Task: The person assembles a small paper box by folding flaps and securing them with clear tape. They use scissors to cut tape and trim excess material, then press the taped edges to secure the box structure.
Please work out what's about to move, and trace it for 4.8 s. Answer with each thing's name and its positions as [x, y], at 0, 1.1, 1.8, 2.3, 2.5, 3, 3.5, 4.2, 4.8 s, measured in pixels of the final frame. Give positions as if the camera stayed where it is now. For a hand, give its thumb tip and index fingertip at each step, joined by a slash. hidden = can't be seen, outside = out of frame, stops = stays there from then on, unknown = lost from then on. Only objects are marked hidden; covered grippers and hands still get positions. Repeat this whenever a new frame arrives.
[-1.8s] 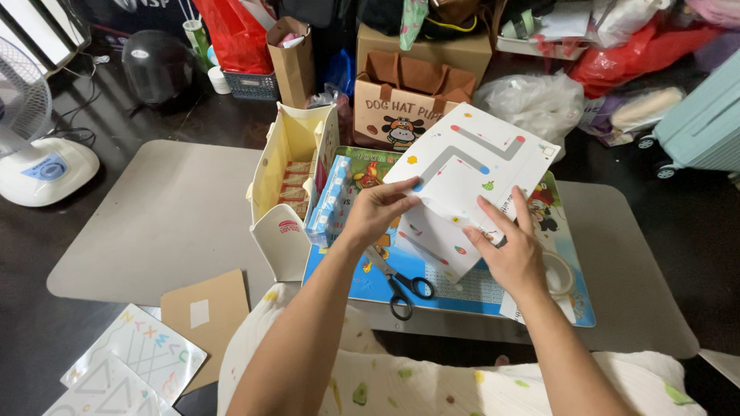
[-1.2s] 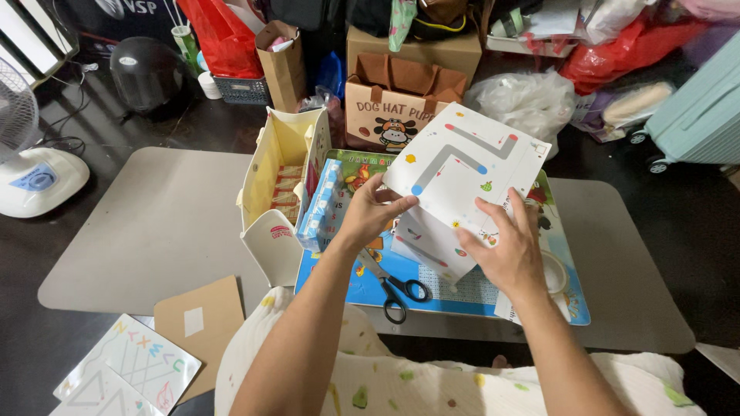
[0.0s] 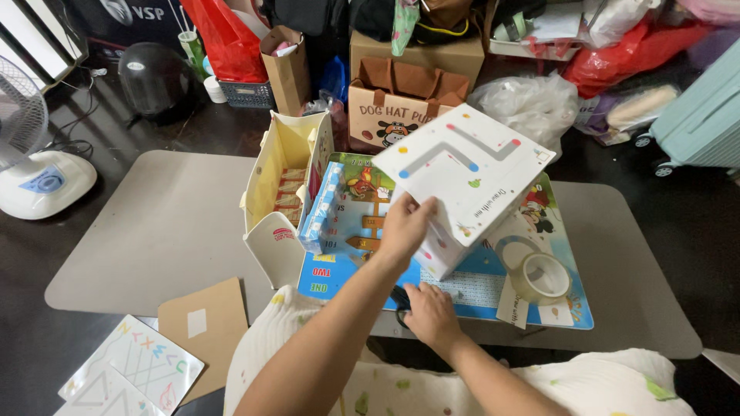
white paper box with printed tracing patterns: [465, 183] [458, 181] [483, 194] [483, 195] [482, 194] [481, 191] stops
black-handled scissors: [399, 297] [475, 292] [446, 267] [442, 262] [439, 260] [439, 259] [441, 255] [443, 243] [443, 237]
left hand: [433, 199]/[430, 199] [419, 216]/[417, 230] [417, 219]/[416, 230] [422, 218]/[422, 228] [419, 216]/[422, 225] [418, 213]/[416, 225] [423, 215]/[416, 226] [424, 218]/[428, 223] [423, 217]/[430, 222]
right hand: [407, 310]/[406, 288] [488, 304]/[461, 312] [440, 278]/[430, 294] [441, 272]/[428, 288] [435, 269]/[426, 287] [429, 269]/[430, 290] [426, 263]/[432, 283] [429, 249]/[433, 271] [431, 243]/[430, 265]

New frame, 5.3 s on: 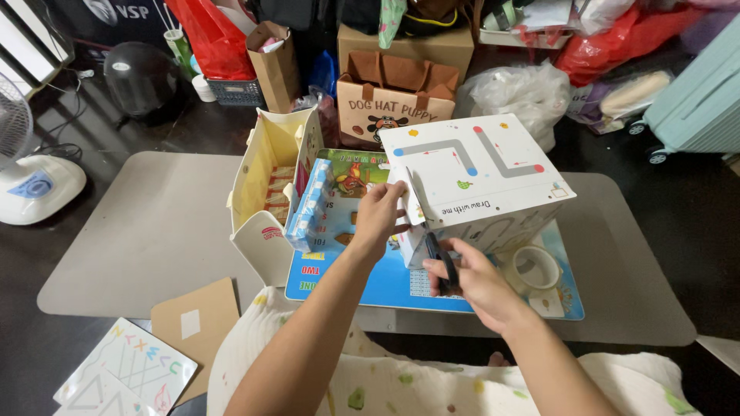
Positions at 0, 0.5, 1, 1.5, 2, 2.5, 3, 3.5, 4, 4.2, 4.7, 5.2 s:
black-handled scissors: [432, 243] [443, 243] [430, 230] [433, 226] [441, 235] [445, 237] [469, 271] [450, 235] [432, 219] stops
left hand: [402, 183]/[408, 194] [397, 187]/[405, 191] [398, 182]/[403, 188] [399, 186]/[396, 197] [404, 196]/[408, 202] [403, 200]/[408, 205] [398, 187]/[402, 197] [392, 184]/[398, 189] [397, 190]/[403, 193] stops
right hand: [428, 260]/[429, 258] [460, 247]/[439, 269] [441, 228]/[426, 253] [431, 231]/[433, 251] [451, 238]/[450, 258] [454, 244]/[455, 259] [478, 257]/[487, 277] [474, 229]/[464, 260] [445, 207]/[439, 235] [440, 209]/[440, 234] [447, 211]/[448, 238] [440, 212]/[445, 235]

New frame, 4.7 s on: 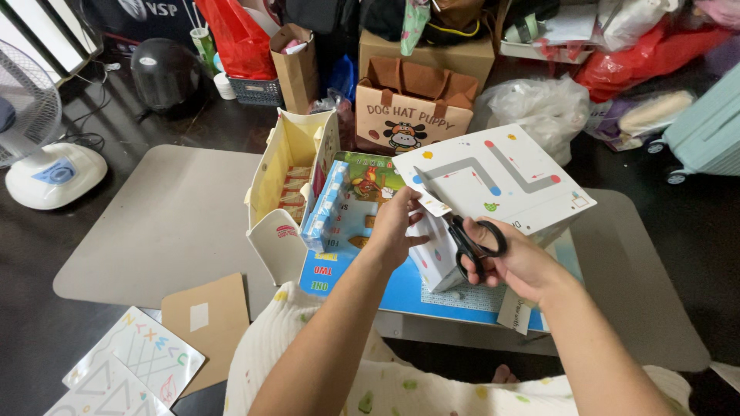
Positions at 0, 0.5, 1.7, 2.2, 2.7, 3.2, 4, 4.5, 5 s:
white paper box with printed tracing patterns: [490, 199] [489, 198] [463, 197] [466, 193] [453, 194] [454, 205] [469, 206] [484, 212] [462, 195]
black-handled scissors: [456, 224] [451, 220] [536, 219] [570, 236] [558, 227] [548, 240] [592, 232] [538, 248] [557, 229]
left hand: [415, 194]/[421, 197] [415, 192]/[421, 197] [393, 187]/[398, 196] [406, 207]/[419, 207] [433, 229]/[433, 229] [367, 151]/[336, 144] [392, 211]/[382, 215] [425, 192]/[367, 155] [458, 246]/[467, 216]
right hand: [468, 218]/[466, 245] [461, 219]/[463, 241] [505, 232]/[522, 222] [545, 241]/[546, 241] [535, 227]/[543, 224] [503, 246]/[528, 247] [563, 214]/[564, 216] [494, 232]/[523, 222] [525, 234]/[528, 229]

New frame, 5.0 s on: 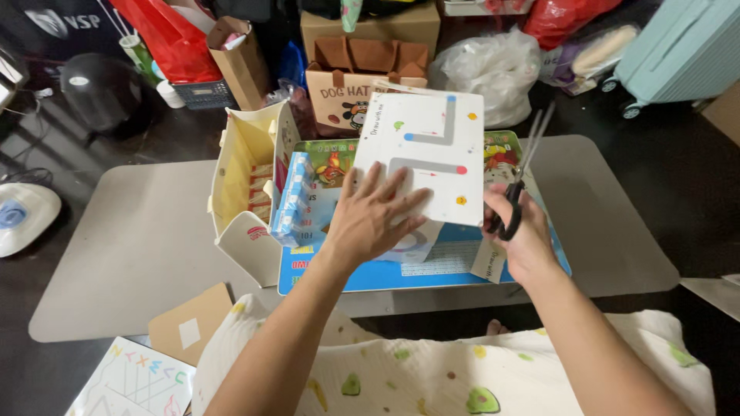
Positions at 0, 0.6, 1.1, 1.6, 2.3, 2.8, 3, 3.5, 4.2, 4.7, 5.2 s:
black-handled scissors: [517, 185] [505, 312] [489, 254] [485, 245] [487, 234] [480, 214] [477, 204] [482, 192] [471, 172] [472, 153] [470, 154]
left hand: [423, 219]/[427, 188] [450, 218]/[425, 189] [452, 216]/[419, 187] [451, 215]/[416, 186] [448, 218]/[419, 196] stops
right hand: [487, 195]/[491, 190] [488, 335]/[483, 327] [465, 263]/[462, 273] [462, 252]/[459, 260] [461, 240]/[467, 257] [453, 221]/[461, 239] [451, 209]/[457, 226] [453, 200]/[461, 222] [444, 182]/[454, 199] [441, 164]/[450, 185] [438, 164]/[454, 194]

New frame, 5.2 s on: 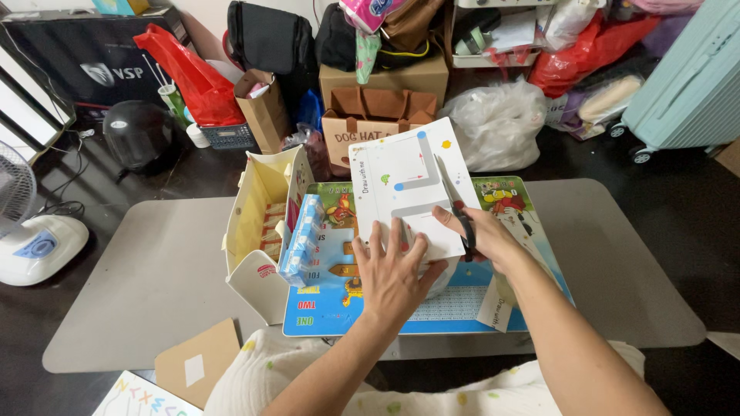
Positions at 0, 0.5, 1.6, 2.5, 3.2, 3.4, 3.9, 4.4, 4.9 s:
white paper box with printed tracing patterns: [412, 203] [412, 205] [410, 203] [407, 210] [391, 213] [383, 218] [389, 229] [399, 229] [392, 225]
black-handled scissors: [458, 208] [459, 211] [451, 191] [451, 189] [477, 245] [472, 267] stops
roll of clear tape: [530, 286] [530, 286] [530, 286] [530, 286] [530, 286] [530, 286] [530, 286] [530, 286] [515, 295]
left hand: [441, 265]/[419, 238] [442, 264]/[420, 239] [441, 265]/[420, 238] [442, 265]/[421, 236] [444, 262]/[407, 224] [420, 277]/[426, 233] [398, 255]/[405, 233] [397, 255]/[417, 236] [403, 255]/[415, 238]
right hand: [434, 210]/[450, 238] [437, 209]/[444, 229] [430, 195]/[443, 213] [431, 189]/[440, 207] [479, 257]/[488, 242] [476, 232]/[478, 224] [467, 197]/[467, 192] [508, 218]/[509, 219] [504, 294]/[523, 252]

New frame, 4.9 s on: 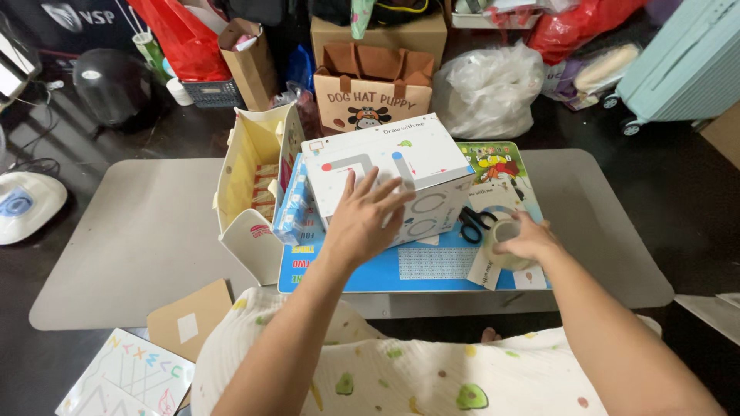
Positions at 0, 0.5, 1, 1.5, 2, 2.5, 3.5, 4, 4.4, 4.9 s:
white paper box with printed tracing patterns: [388, 180] [372, 184] [378, 185] stops
roll of clear tape: [510, 244] [396, 146] [342, 165] [359, 174] [370, 175] [377, 173] [396, 176] [401, 160] [389, 167] [389, 167]
left hand: [398, 210]/[411, 193] [386, 204]/[366, 151] [393, 204]/[355, 151] [383, 184]/[373, 148] [370, 175]/[372, 163] [361, 169]/[357, 169] [364, 173]/[365, 170] [367, 183]/[369, 186] [357, 202]/[362, 193] [357, 205]/[361, 188]
right hand: [496, 253]/[516, 214] [465, 175]/[477, 114] [403, 192]/[399, 168] [413, 197]/[407, 184] [407, 200]/[402, 189] [403, 180]/[407, 178] [400, 179]/[407, 177] [397, 188]/[412, 167] [448, 164]/[456, 148] [471, 230]/[472, 214]

